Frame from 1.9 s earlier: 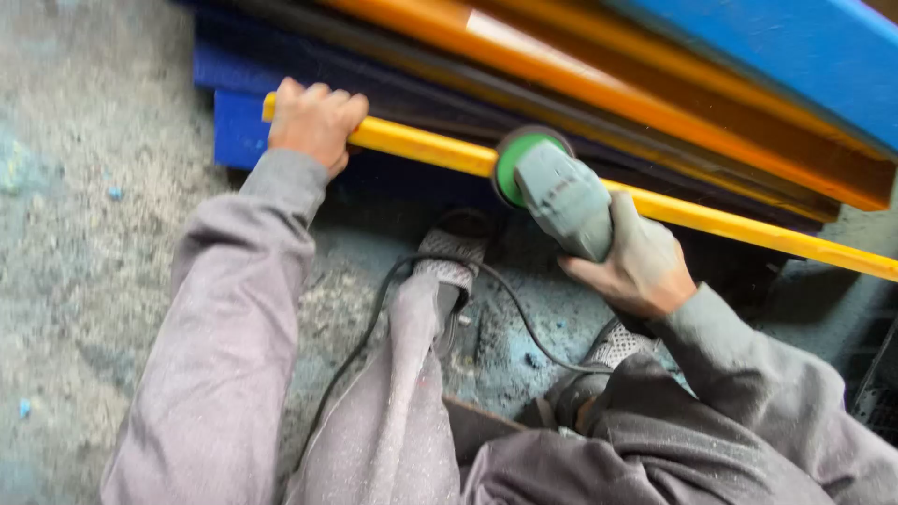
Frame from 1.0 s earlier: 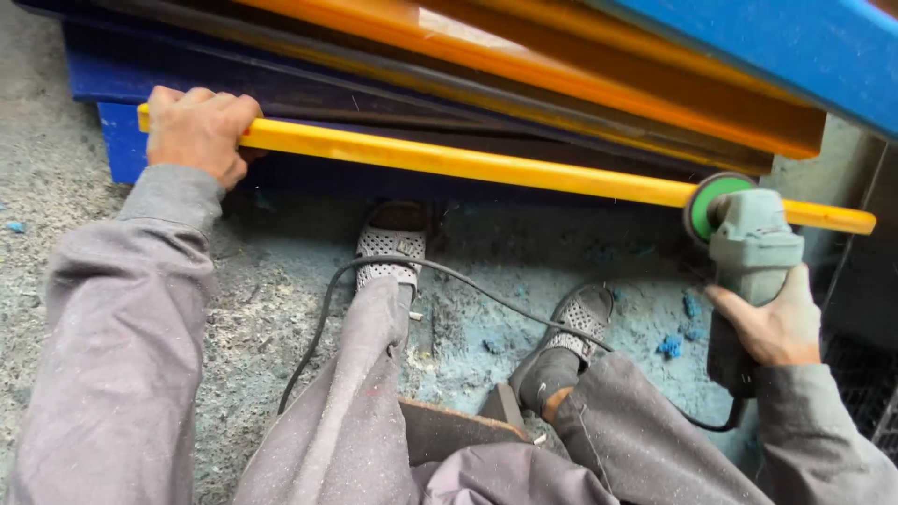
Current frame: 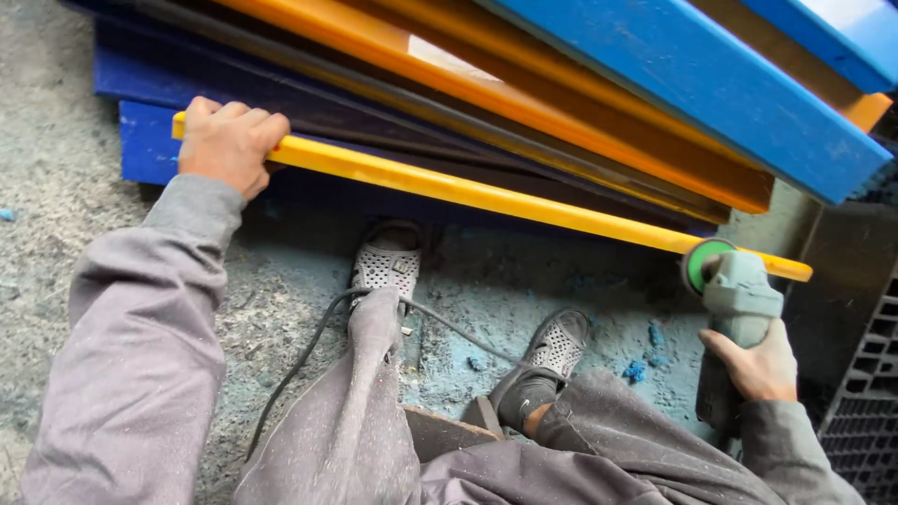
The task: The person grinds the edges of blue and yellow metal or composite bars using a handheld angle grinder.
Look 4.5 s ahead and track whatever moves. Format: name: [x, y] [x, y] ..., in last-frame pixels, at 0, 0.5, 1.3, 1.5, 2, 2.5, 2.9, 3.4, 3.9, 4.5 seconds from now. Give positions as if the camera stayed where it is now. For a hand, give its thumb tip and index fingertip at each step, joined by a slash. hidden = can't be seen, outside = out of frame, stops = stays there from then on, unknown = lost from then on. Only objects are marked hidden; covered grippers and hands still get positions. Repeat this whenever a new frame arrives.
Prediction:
angle grinder with green disc: [738, 320] [642, 306] [429, 224] [459, 247] [520, 237] [650, 267] [456, 208] [595, 263] [482, 208] outside
long yellow bar: [498, 199] [558, 230] [612, 259] [622, 259] [625, 244] [573, 192] [571, 196] [545, 194] [553, 177] [542, 163]
left hand: [265, 154]/[276, 138] [329, 160]/[322, 124] [344, 187]/[341, 151] [348, 191]/[345, 154] [341, 192]/[332, 157] [305, 152]/[300, 123] [319, 146]/[308, 111] [306, 143]/[297, 109] [273, 117]/[266, 86] [278, 194]/[274, 156]
right hand: [702, 335]/[751, 316] [615, 343]/[658, 296] [432, 283]/[461, 218] [455, 300]/[485, 238] [509, 288]/[545, 226] [617, 299]/[676, 266] [457, 267]/[493, 197] [570, 303]/[624, 258] [480, 269]/[525, 210] [873, 498]/[896, 487]

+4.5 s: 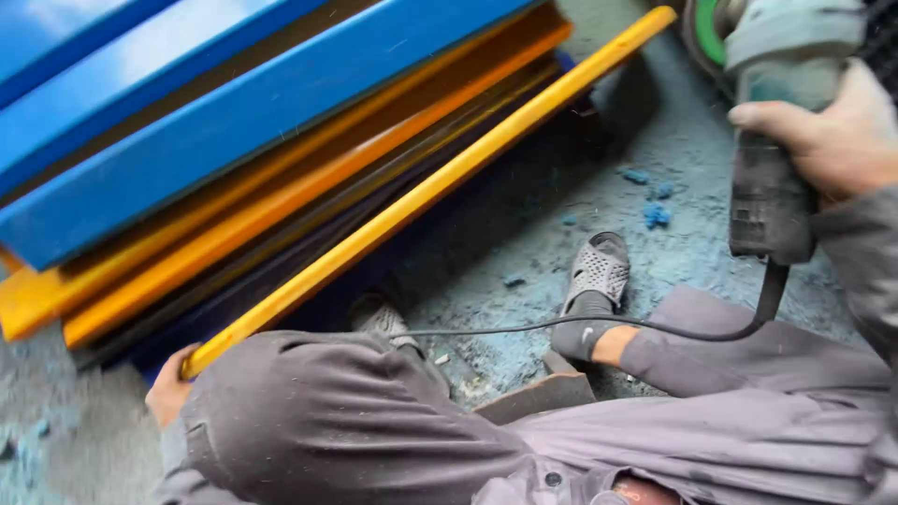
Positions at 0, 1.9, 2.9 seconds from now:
angle grinder with green disc: [783, 91] outside hidden
long yellow bar: [435, 189] [808, 194] outside
left hand: [228, 355]/[209, 336] [754, 241]/[849, 210] [447, 115]/[437, 85]
right hand: [738, 125]/[779, 94] outside unknown

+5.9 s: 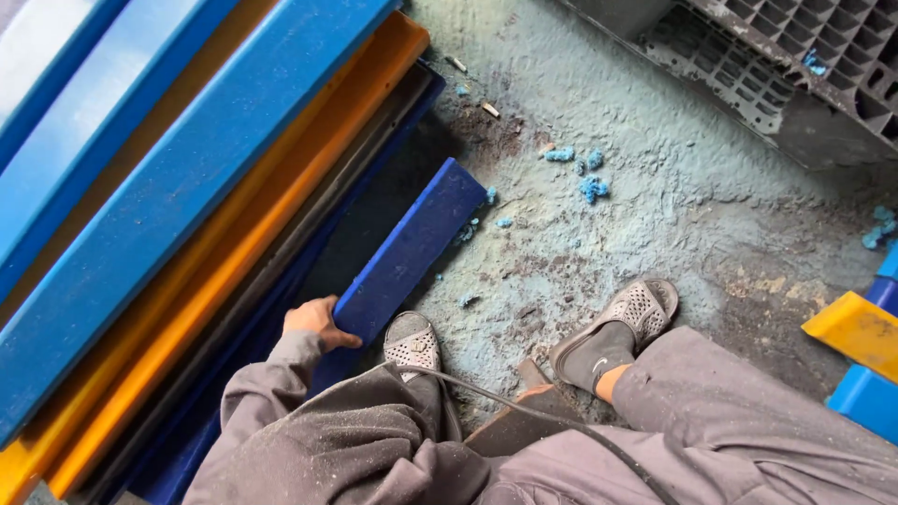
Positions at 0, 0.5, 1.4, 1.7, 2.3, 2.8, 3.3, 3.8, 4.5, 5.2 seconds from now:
angle grinder with green disc: hidden hidden [594, 149] [592, 155] [599, 155] [588, 175] [564, 163] [579, 178] [763, 239] [587, 212]
long dark blue bar: [368, 302] [420, 234] [441, 204] [442, 205] [448, 192] [451, 185] [438, 198] [453, 194] [574, 166] [480, 212]
left hand: [358, 345]/[337, 311] [399, 283]/[384, 268] [398, 286]/[378, 273] [397, 292]/[377, 277] [391, 287]/[370, 276] [379, 298]/[359, 283] [382, 297]/[362, 286] [389, 295]/[371, 283] [541, 194]/[544, 174] [431, 259]/[422, 247]

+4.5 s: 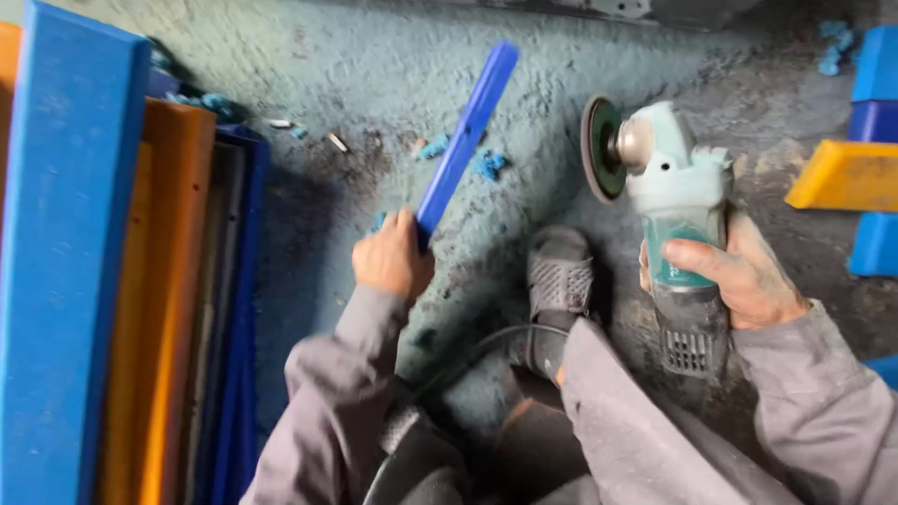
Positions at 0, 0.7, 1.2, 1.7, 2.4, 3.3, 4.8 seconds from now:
angle grinder with green disc: [679, 224] [466, 277] [517, 153] [433, 275] [458, 275] [459, 217] [739, 192]
long dark blue bar: [432, 208] [380, 309] [385, 312] [387, 300] [384, 295] [385, 285] [445, 258]
left hand: [421, 249]/[410, 227] [368, 359]/[352, 352] [372, 359]/[355, 352] [372, 360]/[352, 348] [358, 381]/[342, 372] [357, 380]/[342, 374] [416, 307]/[409, 284]
right hand: [664, 249]/[645, 219] [480, 309]/[491, 241] [509, 215]/[545, 152] [459, 314]/[451, 245] [479, 307]/[483, 230] [473, 253]/[483, 188] [698, 226]/[747, 178]

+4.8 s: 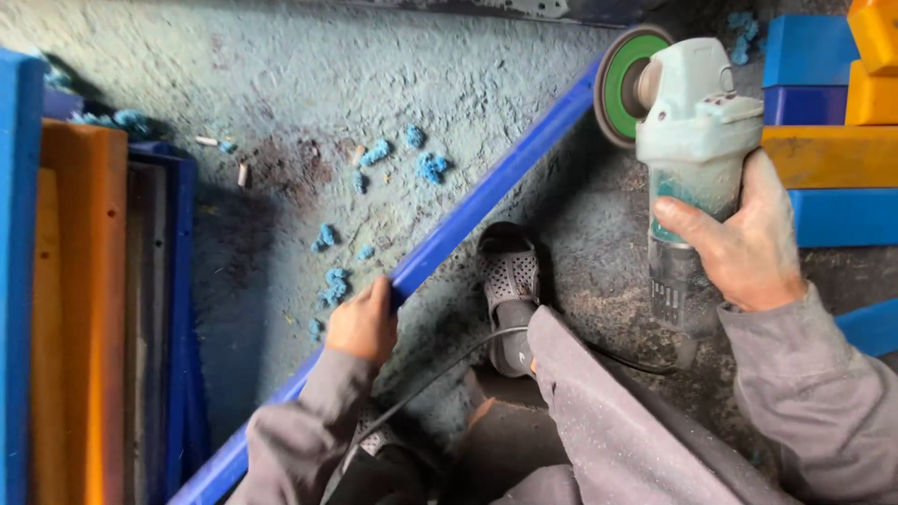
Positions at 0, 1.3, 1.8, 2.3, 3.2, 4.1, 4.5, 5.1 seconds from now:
angle grinder with green disc: [693, 175] [647, 165] [467, 237] [411, 268] [540, 210] [672, 158] [469, 232] [282, 386]
long dark blue bar: [421, 264] [428, 213] [384, 238] [343, 266] [404, 219] [412, 222] [368, 234] [332, 302]
left hand: [394, 315]/[385, 293] [265, 325]/[237, 313] [219, 356]/[194, 351] [214, 368]/[193, 362] [217, 355]/[189, 352] [221, 353]/[192, 350] [201, 368]/[171, 357] [169, 414]/[122, 409]
right hand: [660, 208]/[698, 164] [622, 203]/[664, 163] [466, 282]/[487, 216] [423, 318]/[421, 243] [532, 261]/[557, 195] [638, 200]/[689, 157] [473, 276]/[489, 208] [312, 423]/[269, 357]

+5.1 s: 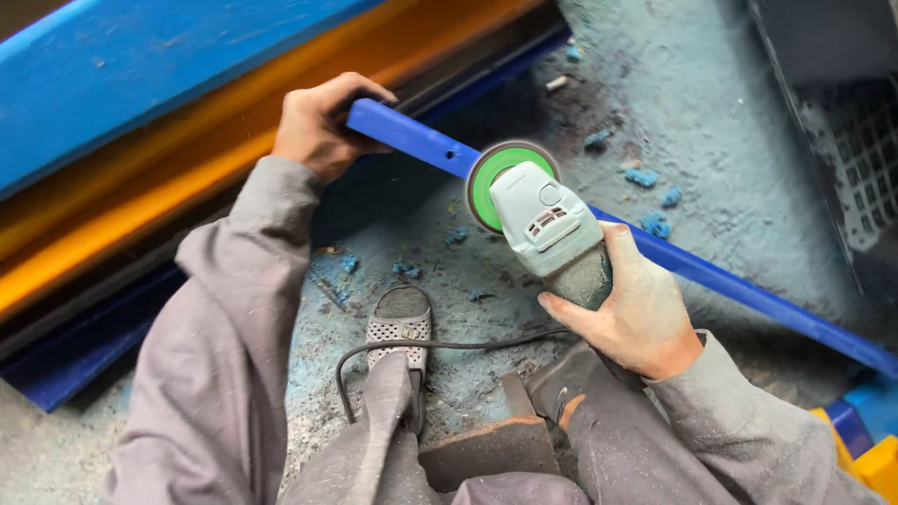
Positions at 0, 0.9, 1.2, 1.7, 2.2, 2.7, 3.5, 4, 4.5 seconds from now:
angle grinder with green disc: [564, 252] [610, 292] [559, 249] [521, 235] [743, 361] [728, 356] outside outside [728, 504]
long dark blue bar: [638, 245] [539, 234] [557, 241] [666, 284] [635, 244] [638, 256] [684, 314] outside [563, 150]
left hand: [393, 145]/[392, 102] [377, 167]/[379, 116] [380, 163]/[383, 113] [380, 159]/[383, 111] [387, 141]/[393, 101] [408, 126]/[413, 85] [703, 357]/[730, 326] outside [510, 62]/[510, 25]
right hand: [547, 298]/[586, 227] [580, 332]/[627, 268] [538, 299]/[583, 233] [508, 280]/[547, 205] [701, 386]/[756, 360] [701, 379]/[754, 370] outside outside outside/[728, 493]

